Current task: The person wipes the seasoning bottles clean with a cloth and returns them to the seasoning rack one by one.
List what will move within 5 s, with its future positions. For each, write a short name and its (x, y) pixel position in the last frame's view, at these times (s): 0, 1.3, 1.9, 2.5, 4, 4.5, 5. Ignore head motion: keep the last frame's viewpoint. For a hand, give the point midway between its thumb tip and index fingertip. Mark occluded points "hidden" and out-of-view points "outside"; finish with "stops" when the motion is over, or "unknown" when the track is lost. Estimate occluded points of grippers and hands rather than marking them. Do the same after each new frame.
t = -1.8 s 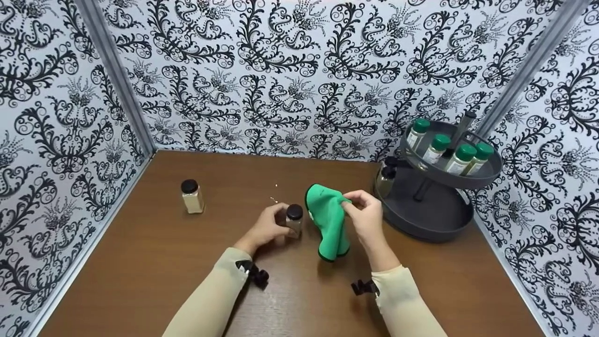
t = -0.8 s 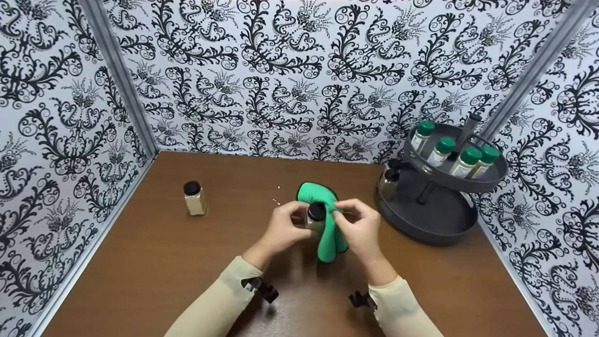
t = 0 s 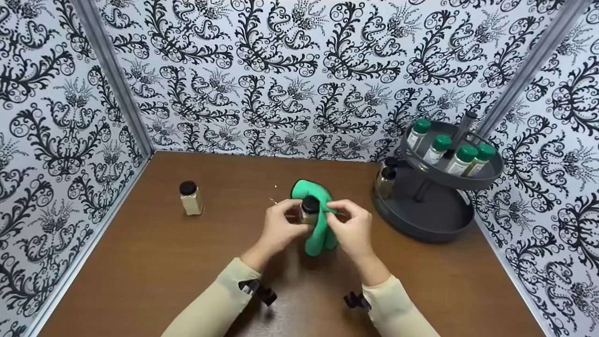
green cloth: (320, 221) (324, 212) (325, 218) (323, 224) (313, 249) (322, 229) (313, 248)
right hand: (326, 213) (332, 209) (330, 211) (328, 210) (318, 224) (331, 210) (316, 225)

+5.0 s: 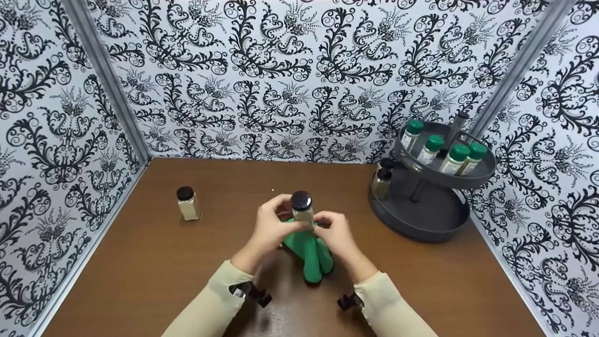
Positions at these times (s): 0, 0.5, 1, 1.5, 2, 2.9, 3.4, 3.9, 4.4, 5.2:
green cloth: (311, 250) (321, 219) (320, 230) (311, 238) (310, 239) (302, 242) (302, 239) (309, 237) (314, 232) (297, 245)
right hand: (313, 227) (330, 207) (328, 210) (325, 214) (325, 213) (322, 216) (324, 214) (326, 212) (330, 210) (319, 215)

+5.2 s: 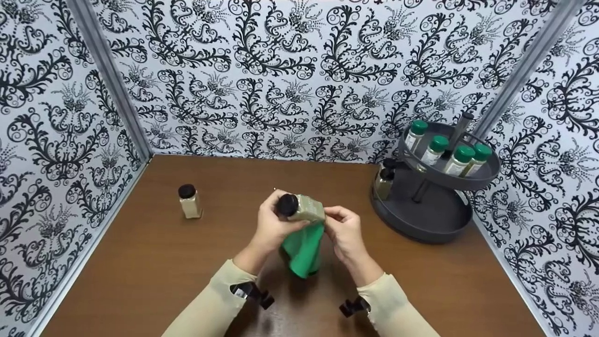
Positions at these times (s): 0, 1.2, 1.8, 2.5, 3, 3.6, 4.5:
black-capped seasoning bottle: (300, 208) (283, 194) (289, 199) (327, 203) (367, 189) (405, 189) (408, 198)
green cloth: (304, 246) (287, 257) (330, 254) (380, 244) stops
left hand: (303, 214) (287, 201) (293, 205) (333, 210) (369, 197) (405, 196) (404, 204)
right hand: (322, 215) (321, 223) (351, 243) (378, 222) (405, 226) (411, 230) (410, 231)

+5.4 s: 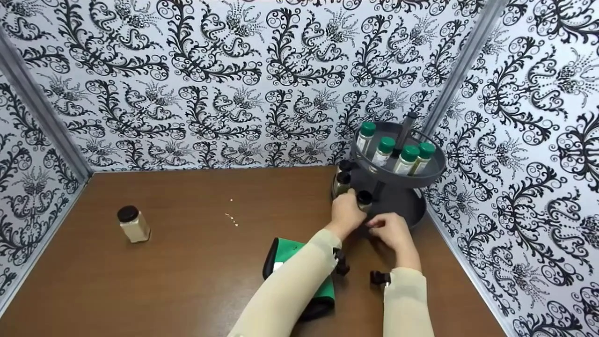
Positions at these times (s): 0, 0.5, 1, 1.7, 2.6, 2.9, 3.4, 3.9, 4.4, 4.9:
green cloth: (289, 256) (289, 256) (289, 256) (289, 256) (289, 256) (289, 256) (289, 256) (289, 256) (289, 256) (262, 311)
left hand: (362, 205) (362, 205) (359, 205) (328, 212) (209, 219) (165, 213) (132, 218) (133, 224) stops
right hand: (372, 231) (372, 230) (373, 230) (372, 230) (363, 226) (363, 226) (355, 213) (329, 229) (320, 243) (317, 255)

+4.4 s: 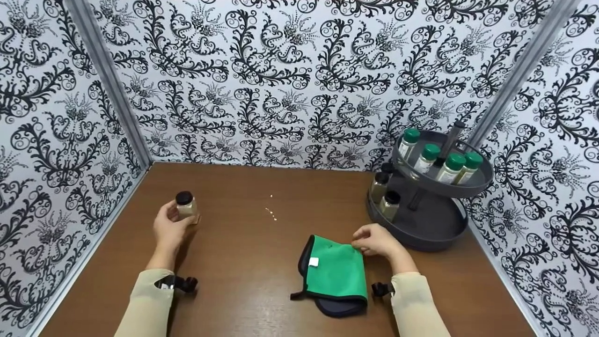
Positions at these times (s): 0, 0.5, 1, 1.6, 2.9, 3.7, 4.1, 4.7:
green cloth: (335, 271) (335, 272) (335, 271) (334, 244) (342, 220) (323, 230) (328, 240) (330, 241)
black-capped seasoning bottle: (187, 207) (187, 206) (186, 204) (212, 202) (314, 226) (314, 228) stops
left hand: (187, 212) (187, 210) (189, 209) (215, 204) (317, 230) (315, 237) stops
right hand: (354, 245) (350, 256) (352, 255) (353, 229) (354, 212) (335, 226) stops

